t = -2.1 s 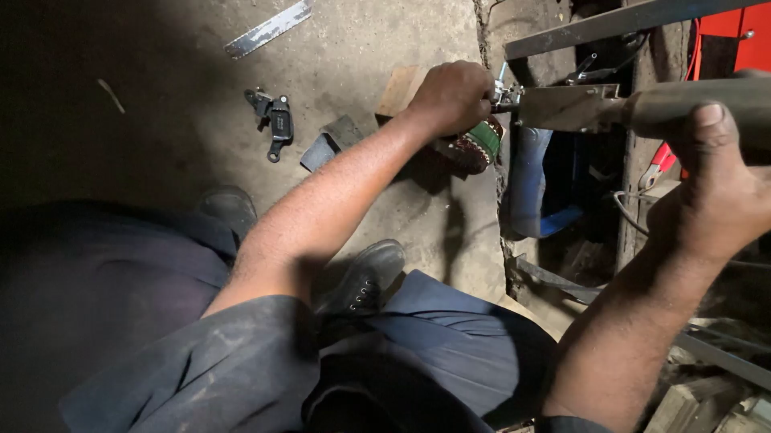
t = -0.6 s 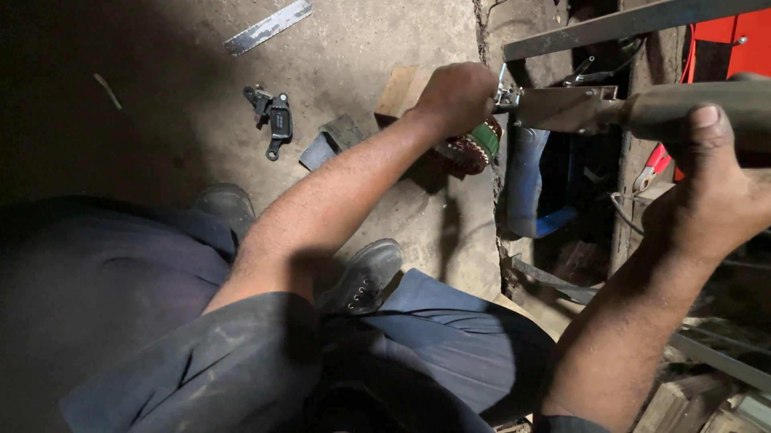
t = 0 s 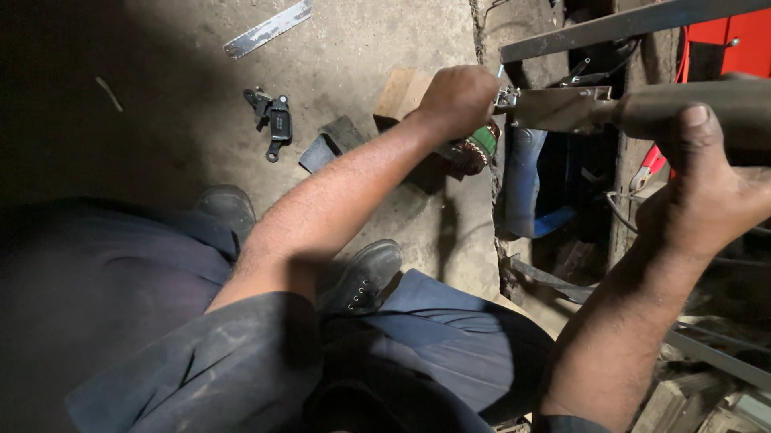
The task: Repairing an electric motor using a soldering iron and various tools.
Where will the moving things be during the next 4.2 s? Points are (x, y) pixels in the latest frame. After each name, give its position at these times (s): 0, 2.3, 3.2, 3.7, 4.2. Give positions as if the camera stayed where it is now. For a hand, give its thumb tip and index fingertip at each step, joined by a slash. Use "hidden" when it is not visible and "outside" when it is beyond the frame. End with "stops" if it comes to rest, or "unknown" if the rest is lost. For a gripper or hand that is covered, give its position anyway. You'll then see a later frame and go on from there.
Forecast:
large soldering iron: (635, 113) hidden (656, 124) (659, 91) (676, 119)
green copper-wound stator with rectifier: (477, 137) hidden (590, 165) (597, 160) (606, 166)
right hand: (692, 121)/(728, 94) (610, 126)/(624, 107) (472, 99)/(491, 61) (476, 98)/(491, 66) (477, 105)/(489, 74)

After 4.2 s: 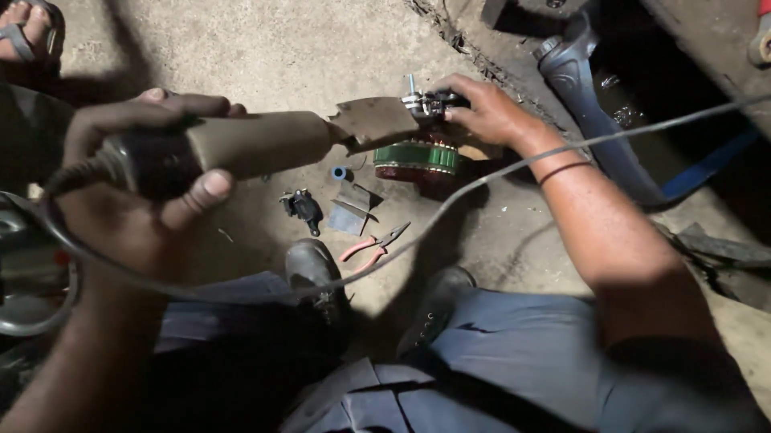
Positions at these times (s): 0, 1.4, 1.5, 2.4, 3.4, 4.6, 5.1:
large soldering iron: (295, 137) (285, 152) (294, 126) (286, 131) (285, 126) (275, 148) (261, 137)
green copper-wound stator with rectifier: (417, 147) (412, 151) (413, 130) (383, 147) stops
pink-handled needle-nose pliers: (377, 244) (377, 244) (377, 244) (373, 242) (464, 267) (532, 137) (512, 105)
left hand: (229, 167)/(179, 110) (265, 183)/(194, 116) (262, 174)/(193, 110) (276, 186)/(217, 121) (255, 171)/(211, 102) (267, 192)/(217, 128) (233, 200)/(201, 136)
right hand: (448, 117)/(433, 90) (449, 110)/(444, 79) (464, 90)/(469, 55) (368, 268)/(376, 255) (506, 273)/(469, 267) (554, 104)/(558, 99) (576, 108)/(545, 101)

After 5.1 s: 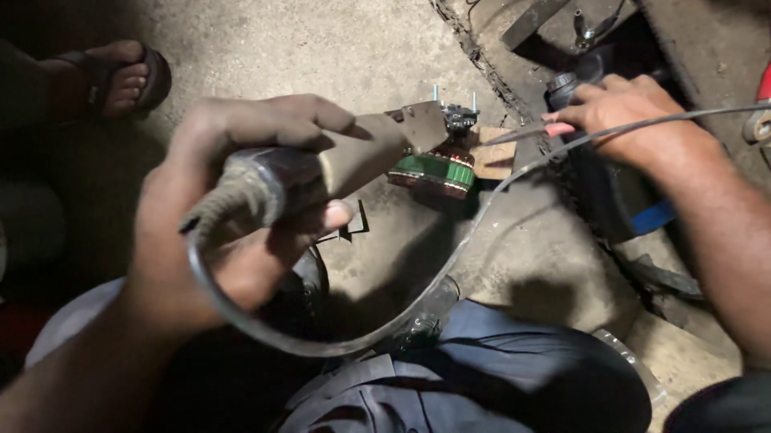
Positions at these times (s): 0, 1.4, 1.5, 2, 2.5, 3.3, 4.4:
large soldering iron: (364, 148) (383, 159) (381, 157) (374, 149) (361, 158) (350, 163) (359, 158)
green copper-wound stator with rectifier: (437, 160) (452, 163) (450, 162) (450, 162) (438, 167) (439, 165) (426, 182)
pink-handled needle-nose pliers: (540, 129) (529, 137) (538, 117) (527, 139) (518, 136) (524, 137) (521, 224)
left hand: (313, 216)/(293, 136) (345, 226)/(319, 139) (350, 225)/(317, 139) (336, 220)/(307, 132) (343, 210)/(289, 143) (333, 239)/(277, 155) (356, 209)/(290, 139)
right hand: (582, 139)/(553, 125) (553, 139)/(544, 130) (558, 128)/(542, 121) (556, 133)/(536, 128) (566, 139)/(538, 123) (578, 155)/(542, 131) (548, 239)/(529, 221)

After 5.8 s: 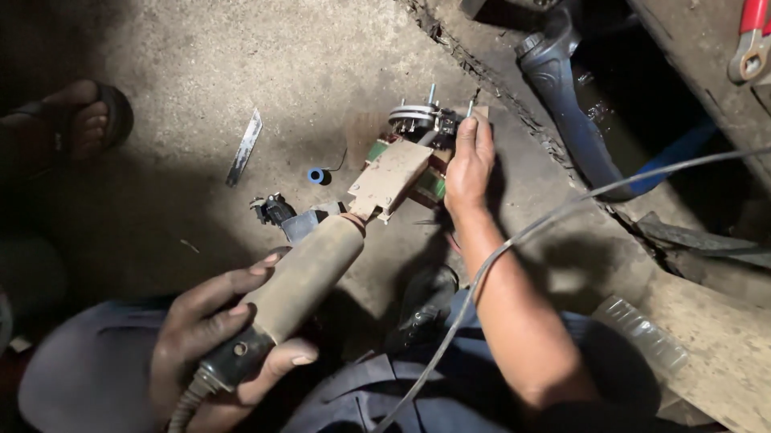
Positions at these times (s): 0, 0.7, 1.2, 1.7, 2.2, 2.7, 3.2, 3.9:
large soldering iron: (334, 244) (347, 251) (347, 258) (354, 258) (355, 258) (356, 255) (351, 252) (350, 252)
green copper-wound stator with rectifier: (424, 149) (434, 149) (428, 149) (420, 146) (412, 148) (412, 146) (410, 144) (410, 138)
left hand: (309, 370)/(251, 308) (334, 360)/(270, 333) (320, 362)/(271, 335) (336, 375)/(285, 346) (352, 366)/(294, 349) (353, 360)/(292, 342) (347, 355)/(289, 333) (344, 349)/(291, 329)

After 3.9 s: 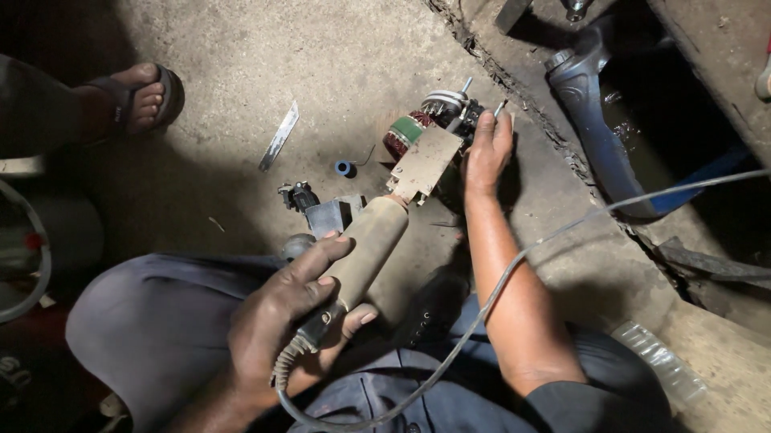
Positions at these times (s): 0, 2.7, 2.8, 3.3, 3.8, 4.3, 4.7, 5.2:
large soldering iron: (379, 223) (360, 193) (366, 191) (369, 176) (383, 193) (414, 209) (417, 217) (420, 220)
green copper-wound stator with rectifier: (435, 133) (431, 116) stops
left hand: (369, 313)/(323, 287) (352, 272)/(299, 249) (355, 271)/(302, 248) (350, 269)/(307, 240) (340, 281)/(349, 242) (401, 307)/(396, 284) (393, 311)/(409, 275) (398, 309)/(418, 274)

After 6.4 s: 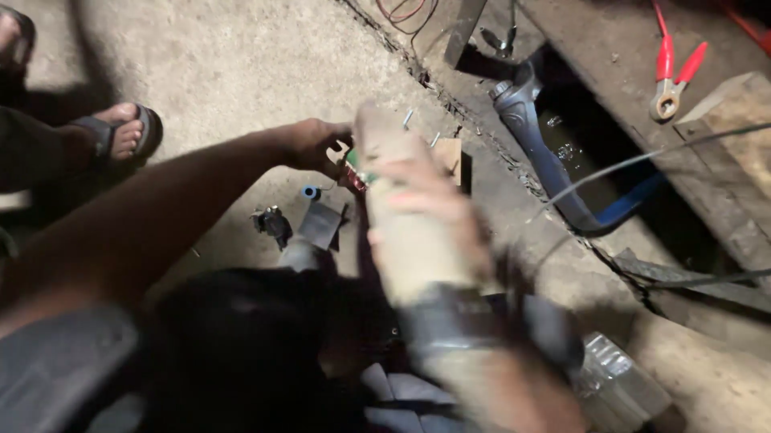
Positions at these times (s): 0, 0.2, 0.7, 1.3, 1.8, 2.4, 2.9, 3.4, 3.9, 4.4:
large soldering iron: (413, 229) (565, 174) (614, 169) (590, 164) (568, 172) (570, 186) (555, 184) (553, 178) (551, 196) (537, 210)
green copper-wound stator with rectifier: (361, 162) (392, 153) (387, 143) (394, 139) (390, 141) (395, 154) (389, 157) (386, 157) (380, 162) (387, 162)
left hand: (346, 182)/(368, 137) (348, 161)/(379, 120) (364, 189)/(363, 137) (387, 184)/(380, 159) (380, 176)/(375, 167) (376, 110)/(376, 104) (370, 114)/(376, 113) (367, 114)/(375, 114) (362, 121)/(371, 120) (353, 114)/(362, 114)
right hand: (386, 243)/(420, 198) (498, 204)/(540, 170) (589, 154)/(582, 144) (599, 169)/(592, 159) (637, 201)/(661, 153) (625, 228)/(652, 179) (613, 231)/(635, 184) (616, 227)/(631, 180) (618, 231)/(639, 203) (564, 247)/(571, 253)

